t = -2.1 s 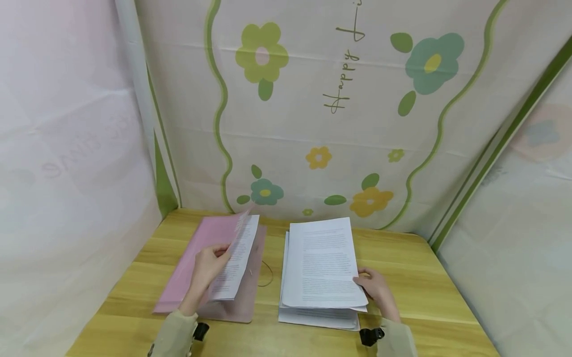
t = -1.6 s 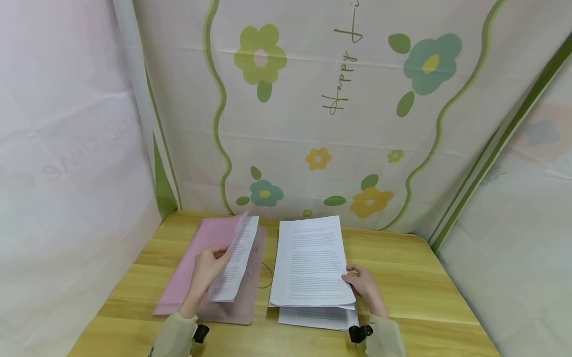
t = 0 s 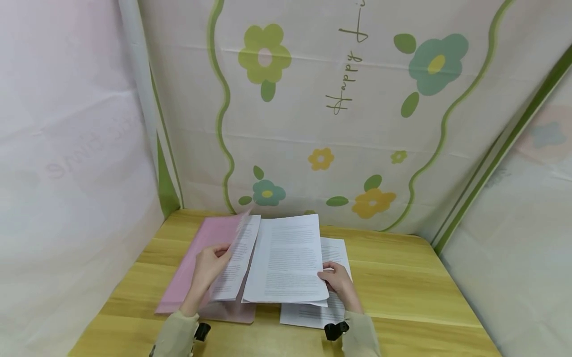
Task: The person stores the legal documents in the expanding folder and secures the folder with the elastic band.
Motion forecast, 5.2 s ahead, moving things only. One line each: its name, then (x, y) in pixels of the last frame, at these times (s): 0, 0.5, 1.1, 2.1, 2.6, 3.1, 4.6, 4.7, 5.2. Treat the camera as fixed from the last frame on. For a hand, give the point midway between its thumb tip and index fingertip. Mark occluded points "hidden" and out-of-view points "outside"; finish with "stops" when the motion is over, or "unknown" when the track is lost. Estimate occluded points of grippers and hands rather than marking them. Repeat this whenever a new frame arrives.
sheaf of printed white documents: (286, 259) (280, 261) (274, 261) (266, 263) (263, 264) (258, 263) (253, 263) stops
right hand: (319, 275) (313, 274) (306, 274) (298, 272) (297, 271) (291, 267) (266, 264) (264, 264) (258, 266)

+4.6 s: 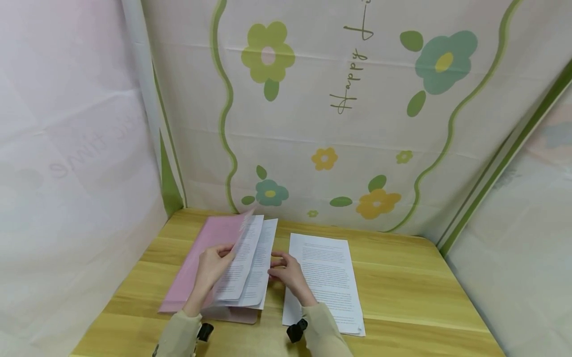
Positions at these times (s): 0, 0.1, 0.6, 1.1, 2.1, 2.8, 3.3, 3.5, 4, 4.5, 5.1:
right hand: (269, 265) (267, 264) (261, 266) (256, 268) (252, 266) (251, 266) (272, 263) (279, 262) (297, 263) (318, 268) (339, 277)

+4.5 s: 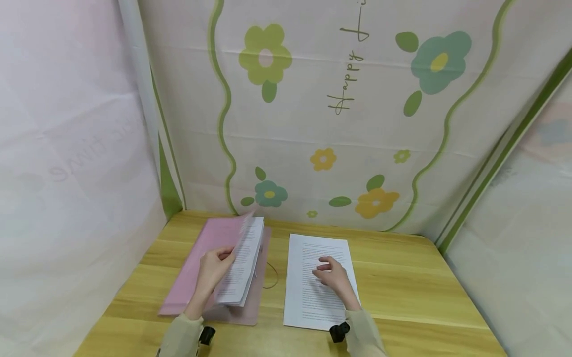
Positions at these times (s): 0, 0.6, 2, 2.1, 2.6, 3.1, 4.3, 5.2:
right hand: (317, 268) (338, 276) (352, 288) (352, 288) (351, 292) (350, 292) (356, 288) (353, 286)

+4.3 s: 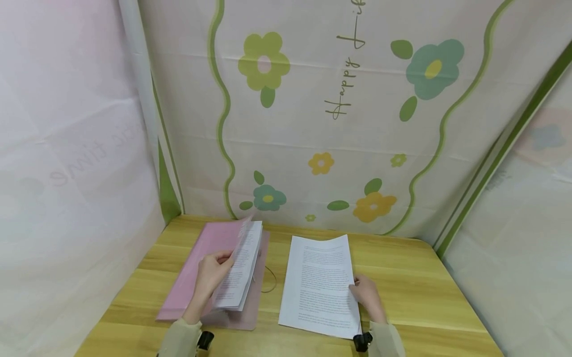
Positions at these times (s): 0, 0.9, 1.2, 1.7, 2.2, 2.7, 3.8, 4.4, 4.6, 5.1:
sheaf of printed white documents: (320, 284) (318, 275) (317, 273) (312, 268) (298, 268) (293, 268) (285, 269) (276, 269) (274, 268) (272, 269)
right hand: (354, 291) (351, 289) (350, 287) (343, 283) (328, 282) (323, 280) (316, 280) (306, 278) (304, 277) (301, 277)

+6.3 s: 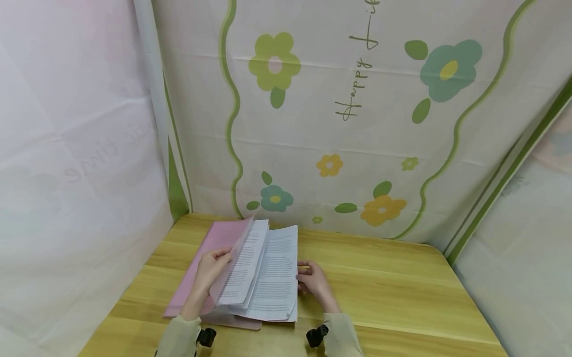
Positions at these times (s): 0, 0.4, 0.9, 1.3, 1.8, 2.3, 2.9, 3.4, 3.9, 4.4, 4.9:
sheaf of printed white documents: (271, 274) (268, 274) (265, 274) (263, 274) (261, 273) (258, 273) (256, 273) (255, 274) hidden hidden hidden
left hand: (230, 256) (230, 255) (230, 254) (230, 255) (229, 256) (229, 255) (234, 258) (245, 264) (255, 281) (255, 290) (242, 278)
right hand: (297, 273) (291, 272) (283, 271) (275, 272) (267, 275) (264, 274) (260, 273) (259, 273) (280, 271) (280, 273) (274, 282)

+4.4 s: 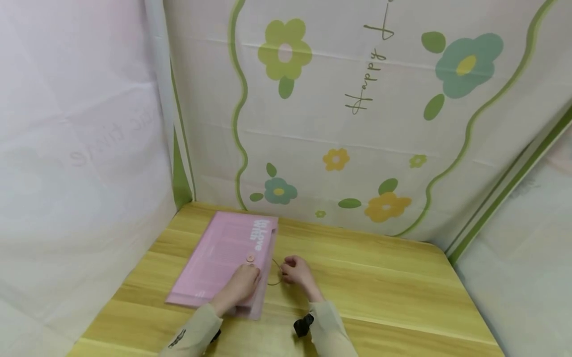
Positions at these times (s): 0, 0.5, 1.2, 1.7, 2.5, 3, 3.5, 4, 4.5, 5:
pink expanding folder: (228, 263) (229, 260) (242, 260) (255, 263) (256, 261) (255, 260) (254, 259) (253, 260) stops
left hand: (257, 283) (244, 270) (249, 268) (261, 271) stops
right hand: (283, 266) (276, 275) (274, 268) (284, 266) (278, 261) (273, 258) (272, 257) (271, 258) stops

